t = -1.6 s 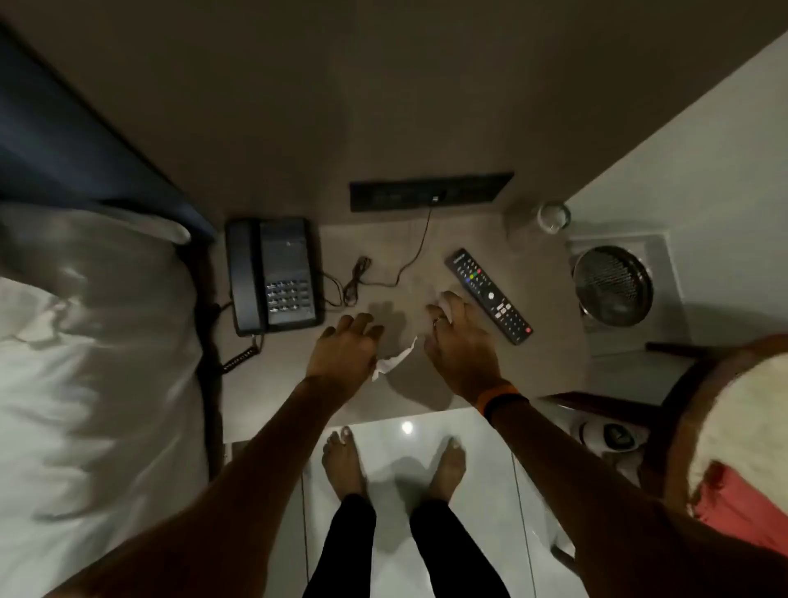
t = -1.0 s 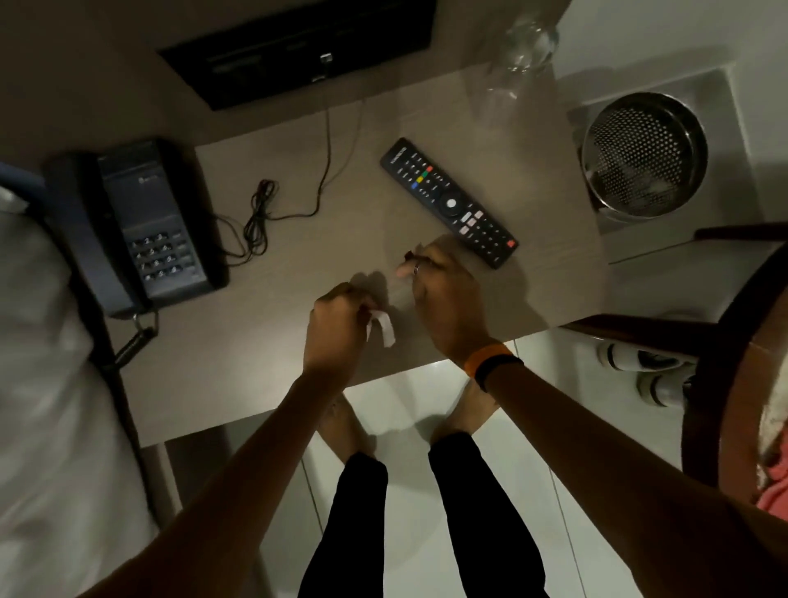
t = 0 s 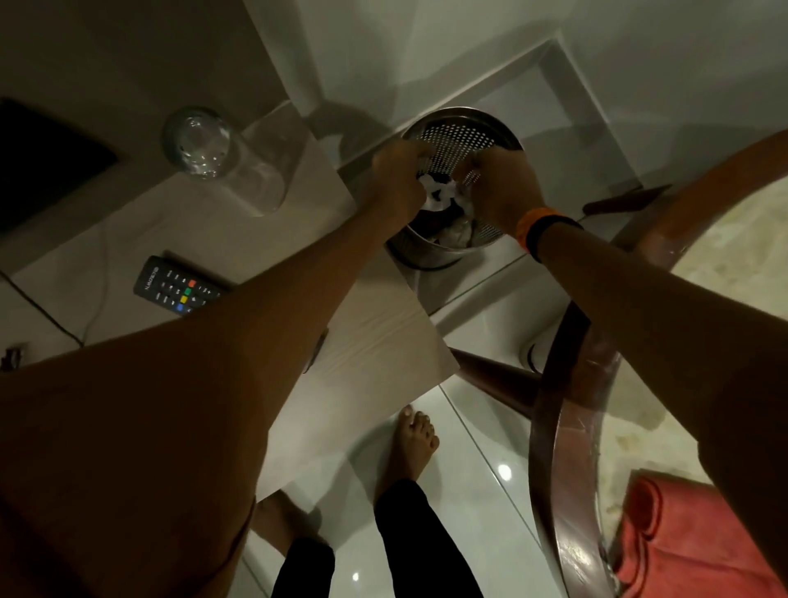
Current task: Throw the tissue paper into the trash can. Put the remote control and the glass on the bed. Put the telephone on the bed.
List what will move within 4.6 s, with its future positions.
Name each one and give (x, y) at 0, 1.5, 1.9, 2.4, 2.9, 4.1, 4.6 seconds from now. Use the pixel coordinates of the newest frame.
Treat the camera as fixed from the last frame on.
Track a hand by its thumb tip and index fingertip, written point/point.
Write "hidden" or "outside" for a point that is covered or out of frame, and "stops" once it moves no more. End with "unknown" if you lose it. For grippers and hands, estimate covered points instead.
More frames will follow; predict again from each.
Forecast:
black remote control: (185, 290) outside outside outside outside stops
clear drinking glass: (224, 160) outside outside outside outside stops
left hand: (410, 178)/(421, 147) outside outside outside outside outside unknown
right hand: (476, 189)/(462, 174) outside outside outside outside outside outside

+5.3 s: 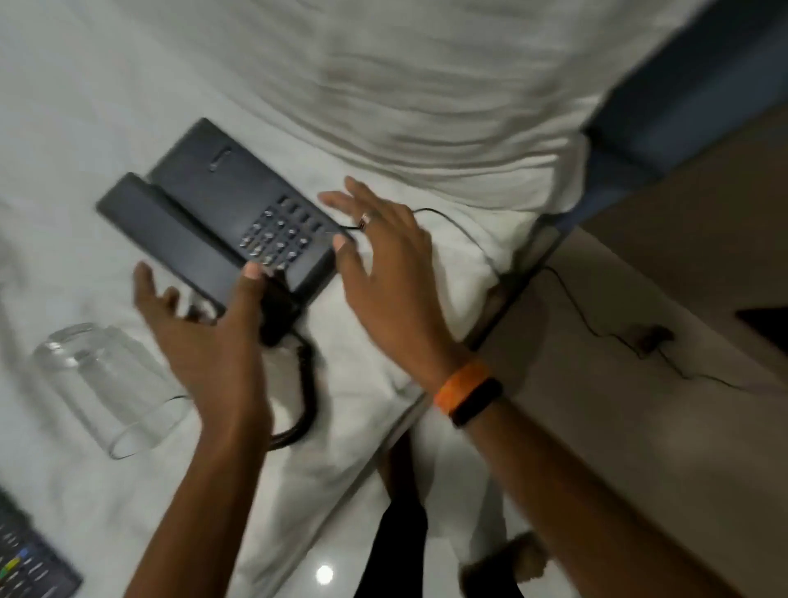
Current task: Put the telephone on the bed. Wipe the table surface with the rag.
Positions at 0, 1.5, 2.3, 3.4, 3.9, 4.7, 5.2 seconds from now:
black corded telephone: (225, 228) hidden (256, 251) hidden hidden hidden hidden
red rag: hidden outside (517, 406) hidden hidden (720, 382) (638, 494)
left hand: (254, 274)/(158, 273) outside (477, 439)/(493, 395) unknown
right hand: (360, 258)/(343, 215) outside (514, 437)/(517, 400) unknown

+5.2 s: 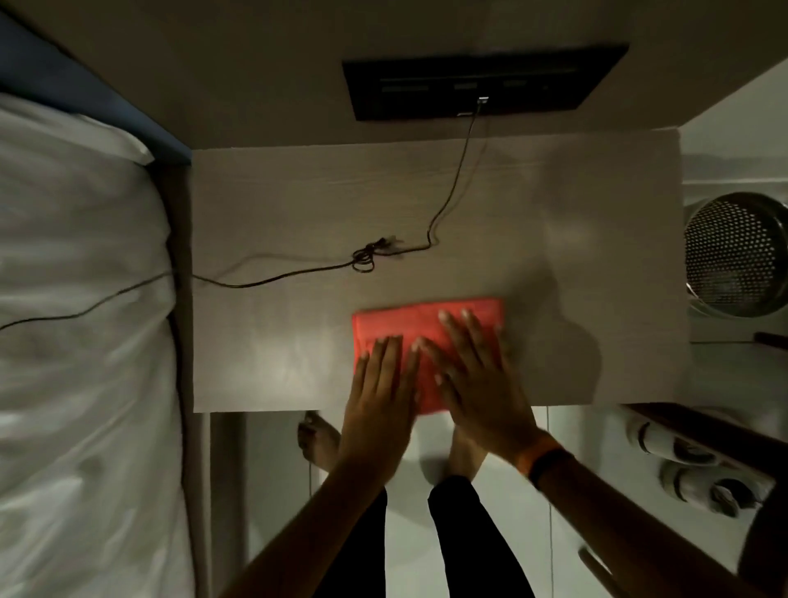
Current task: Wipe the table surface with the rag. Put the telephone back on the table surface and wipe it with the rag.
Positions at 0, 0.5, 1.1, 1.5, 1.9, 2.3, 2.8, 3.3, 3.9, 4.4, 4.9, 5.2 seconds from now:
red rag: (428, 350) (482, 240) (554, 186) (550, 367) (588, 343) (621, 177) (637, 300) (619, 423) (417, 381) (380, 385) (381, 361) (381, 361)
left hand: (419, 404)/(411, 353) (489, 279)/(466, 231) (536, 218)/(532, 174) (536, 404)/(519, 370) (564, 405)/(559, 349) (608, 210)/(602, 163) (626, 350)/(635, 308) (570, 448)/(598, 435) (372, 362)/(362, 310) (367, 374)/(345, 328) outside outside
right hand: (446, 379)/(435, 339) (490, 252)/(477, 218) (549, 207)/(544, 167) (552, 392)/(545, 350) (597, 356)/(586, 322) (622, 191)/(615, 156) (646, 333)/(650, 297) (644, 426)/(626, 425) (438, 308)/(434, 291) (376, 366)/(374, 317) outside outside

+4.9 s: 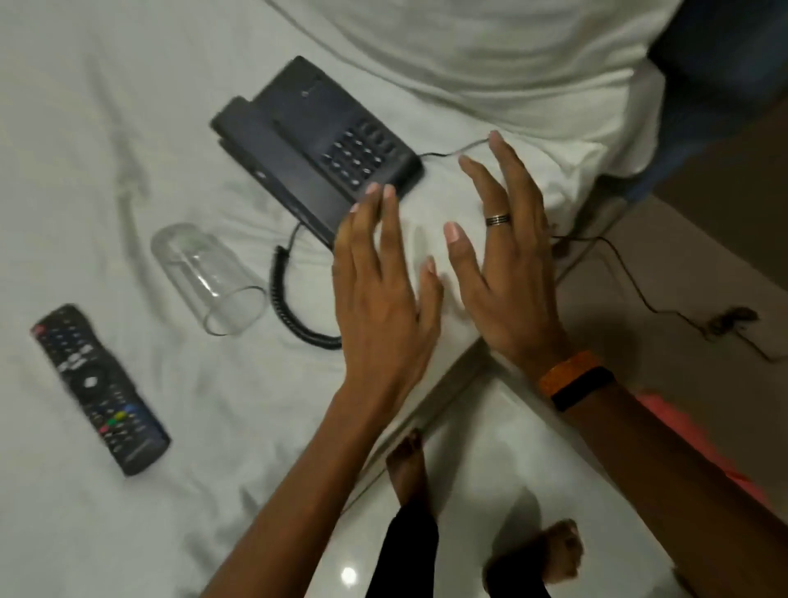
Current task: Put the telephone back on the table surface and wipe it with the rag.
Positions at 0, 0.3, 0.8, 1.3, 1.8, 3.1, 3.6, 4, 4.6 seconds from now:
black corded telephone: (318, 150) (301, 152) (609, 168) (674, 299) (703, 277) (691, 277) stops
red rag: (696, 441) (696, 441) (696, 441) (696, 441) (696, 441) (759, 230) (736, 249) (679, 299) outside
left hand: (424, 253)/(380, 195) (303, 178)/(253, 164) (578, 233)/(517, 133) (645, 302)/(662, 245) (680, 274)/(703, 230) (645, 281)/(697, 204) (621, 290)/(655, 239) (585, 315)/(600, 298) (708, 235)/(728, 180)
right hand: (457, 217)/(474, 160) (357, 133)/(369, 97) (695, 219)/(751, 162) (680, 341)/(712, 327) (704, 315)/(739, 302) (666, 278)/(721, 206) (629, 295)/(686, 233) (612, 326)/(616, 300) (782, 255)/outside

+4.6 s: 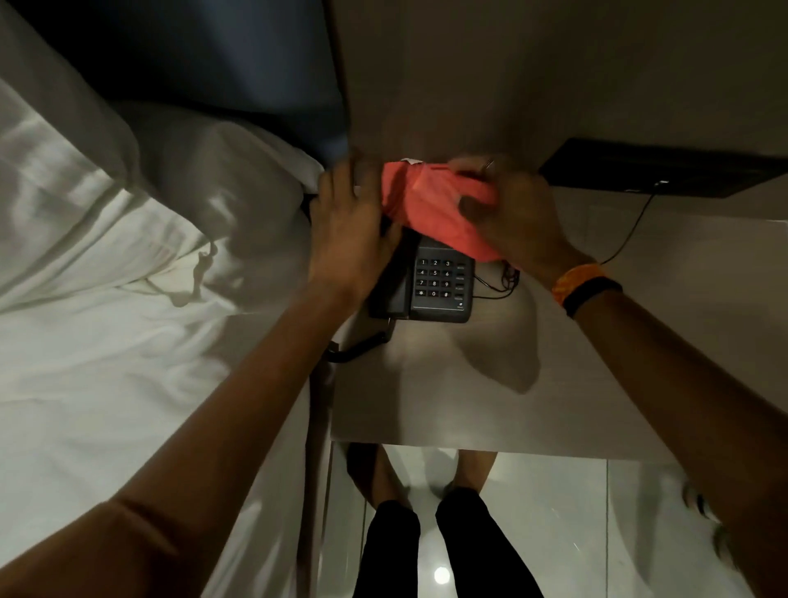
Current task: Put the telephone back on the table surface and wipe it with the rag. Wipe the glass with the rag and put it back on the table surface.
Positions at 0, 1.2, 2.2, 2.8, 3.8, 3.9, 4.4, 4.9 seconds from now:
clear drinking glass: outside outside outside outside (184, 588) (303, 519) (473, 431) (486, 407)
red rag: (441, 206) (464, 319) (556, 434) outside outside outside (542, 392) (534, 403)
left hand: (396, 222)/(373, 164) (415, 318)/(421, 258) (520, 420)/(501, 374) (209, 597)/(111, 590) outside/(113, 594) (324, 572)/(265, 497) (477, 440)/(462, 407) (496, 407)/(486, 387)
right hand: (460, 202)/(454, 162) (470, 343)/(435, 316) (532, 419)/(523, 376) (221, 573)/(159, 521) outside outside/(325, 525) (523, 392)/(515, 359) (519, 373)/(509, 347)

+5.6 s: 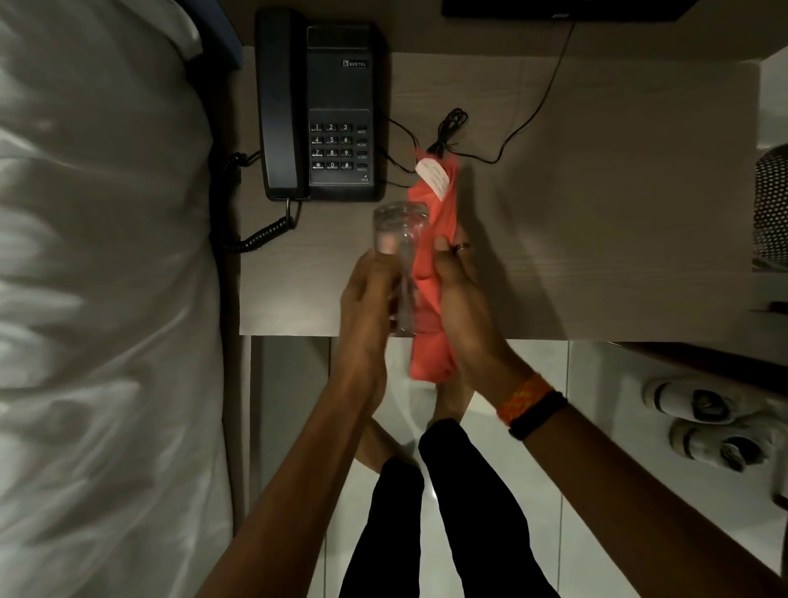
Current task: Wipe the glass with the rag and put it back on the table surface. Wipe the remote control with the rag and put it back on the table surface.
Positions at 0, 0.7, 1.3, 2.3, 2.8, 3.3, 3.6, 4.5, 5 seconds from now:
clear drinking glass: (403, 265) (415, 291) (405, 247) (435, 276) (673, 132) outside outside (710, 72) hidden
red rag: (432, 269) (439, 273) (432, 283) (477, 299) (486, 318) (486, 318) (486, 318) (482, 310) (83, 448)
left hand: (396, 249)/(408, 247) (397, 260)/(421, 262) (407, 227)/(404, 231) (418, 247)/(415, 246) (649, 139)/(629, 113) (757, 94)/(741, 49) (739, 98)/(731, 44) (436, 307)/(432, 273) outside
right hand: (433, 245)/(429, 229) (445, 243)/(423, 245) (438, 269)/(441, 245) (464, 332)/(447, 293) (593, 215)/(611, 155) (739, 101)/outside (734, 96)/(782, 60) (463, 321)/(448, 290) (6, 531)/outside

